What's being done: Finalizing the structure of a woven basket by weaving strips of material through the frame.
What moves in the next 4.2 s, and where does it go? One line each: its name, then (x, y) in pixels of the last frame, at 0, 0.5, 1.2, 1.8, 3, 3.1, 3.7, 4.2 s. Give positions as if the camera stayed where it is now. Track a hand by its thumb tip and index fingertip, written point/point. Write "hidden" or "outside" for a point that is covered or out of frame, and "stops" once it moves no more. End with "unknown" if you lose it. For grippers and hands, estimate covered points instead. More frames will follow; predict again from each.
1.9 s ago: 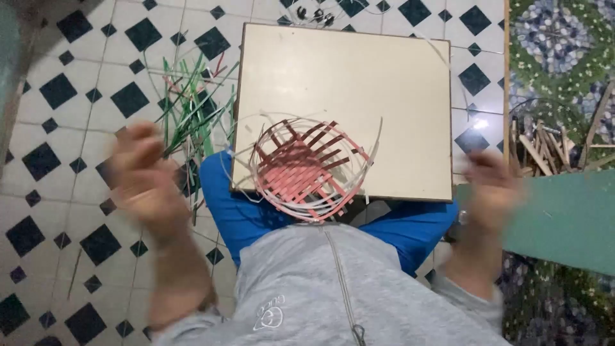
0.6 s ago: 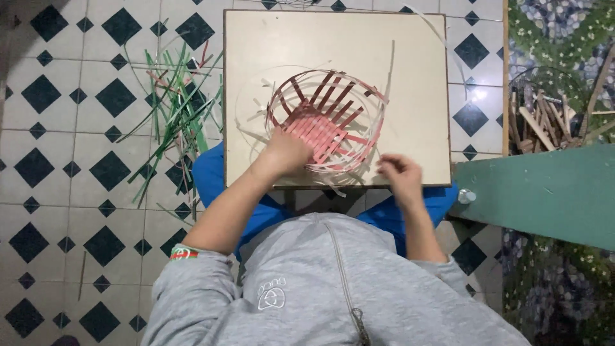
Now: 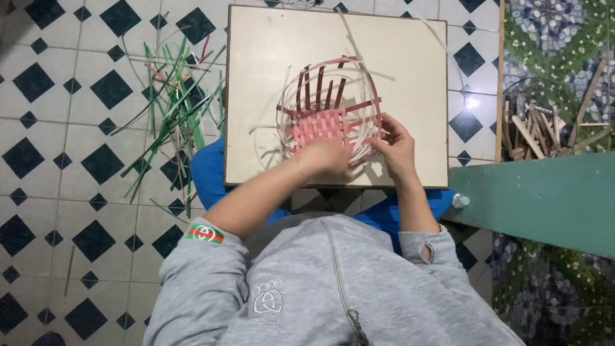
left hand: (349, 183)/(346, 160) (334, 157)/(335, 143) (340, 150)/(333, 135) (343, 142)/(329, 129) (326, 165)/(336, 139) (327, 166)/(337, 142) (333, 167)/(338, 149) (339, 170)/(340, 155)
right hand: (365, 141)/(380, 112) (393, 111)/(386, 117) (402, 108)/(393, 118) (375, 132)/(377, 146) (366, 88)/(369, 91) (367, 82)/(370, 89) (366, 104)/(372, 103) (374, 94)/(377, 96)

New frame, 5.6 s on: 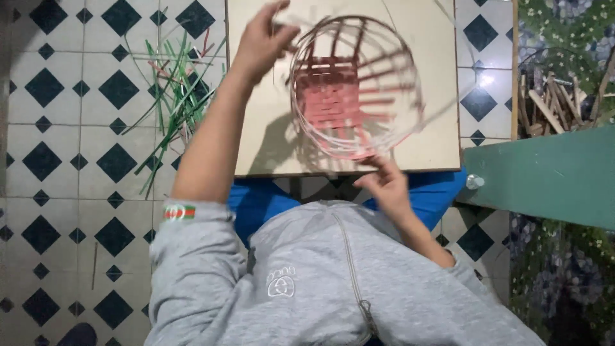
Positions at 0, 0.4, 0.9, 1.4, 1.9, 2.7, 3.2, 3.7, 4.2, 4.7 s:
pink and white woven basket: (354, 88) (336, 114) (324, 111) (322, 108) (318, 111) (326, 118) (323, 114) (321, 110) (322, 108) (326, 111)
left hand: (298, 29)/(289, 3) (337, 89)/(335, 87) (338, 149)/(336, 113) (337, 150)/(336, 115) (339, 149)/(337, 114) (338, 150)/(335, 114) (338, 149)/(336, 115) (338, 149)/(336, 115) (338, 150)/(337, 115) (341, 144)/(337, 114)
right hand: (360, 178)/(364, 162) (418, 161)/(411, 148) (378, 102)/(383, 109) (374, 104)/(370, 92) (367, 96)/(363, 91) (375, 123)/(379, 111) (375, 117)/(378, 99) (368, 101)/(371, 79) (366, 87)/(374, 72) (392, 90)/(390, 84)

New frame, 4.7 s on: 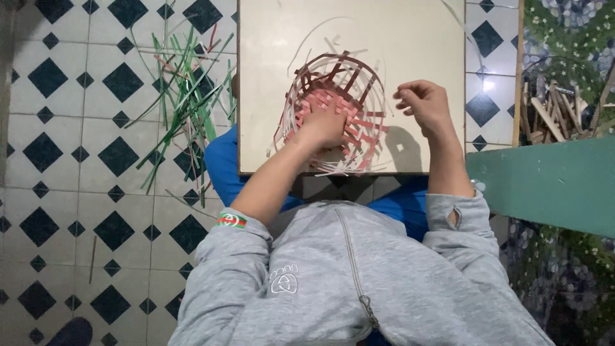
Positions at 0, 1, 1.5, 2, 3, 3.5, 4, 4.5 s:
left hand: (348, 146)/(345, 116) (337, 74)/(337, 51) (371, 158)/(356, 141) (371, 151)/(358, 133) (368, 150)/(360, 127) (369, 150)/(359, 129) (367, 149)/(358, 129) (360, 140)/(355, 120)
right hand: (401, 93)/(399, 88) (387, 153)/(389, 135) (404, 94)/(406, 91) (392, 107)/(400, 101) (396, 97)/(400, 96) (395, 94)/(398, 87) (392, 90)/(393, 85) (393, 90)/(402, 75)

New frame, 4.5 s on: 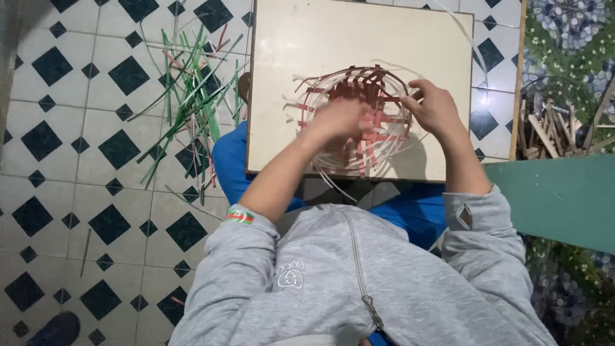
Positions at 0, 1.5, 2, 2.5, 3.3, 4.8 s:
pink and white woven basket: (355, 118) (344, 116) (343, 115) (342, 116) (345, 116) (368, 122)
left hand: (369, 147)/(365, 126) (361, 152)/(358, 129) (361, 151)/(358, 130) (367, 147)/(368, 114) (362, 147)/(360, 133) (322, 155)/(298, 130)
right hand: (404, 100)/(412, 86) (412, 103)/(412, 98) (406, 109)/(411, 95) (390, 115)/(401, 95) (396, 97)/(402, 105) (422, 150)/(443, 133)

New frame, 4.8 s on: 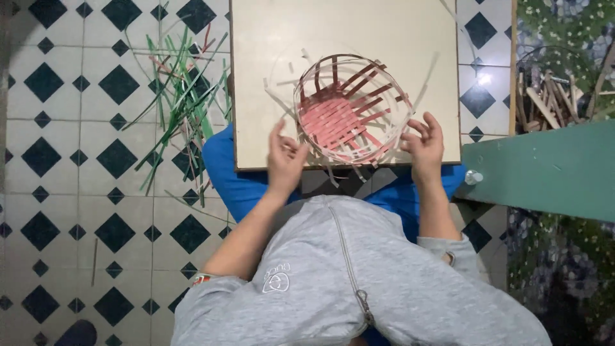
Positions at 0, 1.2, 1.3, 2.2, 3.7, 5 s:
left hand: (306, 146)/(280, 123) (343, 148)/(342, 128) (341, 140)/(339, 129) (284, 88)/(263, 64) (306, 108)/(301, 86) (349, 156)/(358, 131)
right hand: (408, 133)/(428, 114) (383, 36)/(387, 36) (382, 41)/(384, 38) (403, 119)/(412, 104) (391, 78)/(391, 69) (376, 70)/(371, 74)

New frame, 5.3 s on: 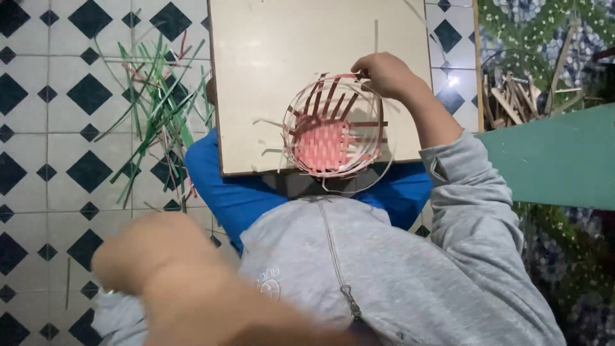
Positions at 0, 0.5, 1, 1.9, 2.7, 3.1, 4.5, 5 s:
pink and white woven basket: (335, 126) (334, 124) (334, 123) (334, 125) (334, 128) (335, 127) (338, 125) (330, 140)
left hand: (333, 209)/(361, 151) (252, 236)/(251, 184) (192, 236)/(193, 209) (358, 131)/(362, 133) (327, 165)/(328, 165) (331, 165)/(327, 166) (331, 85)/(321, 67) (329, 95)/(332, 91)
right hand: (363, 85)/(355, 73) (361, 85)/(353, 74) (362, 84)/(354, 73) (370, 77)/(355, 71) (361, 77)/(354, 75) (369, 67)/(356, 58) (351, 75)/(345, 77) (344, 96)/(341, 99)

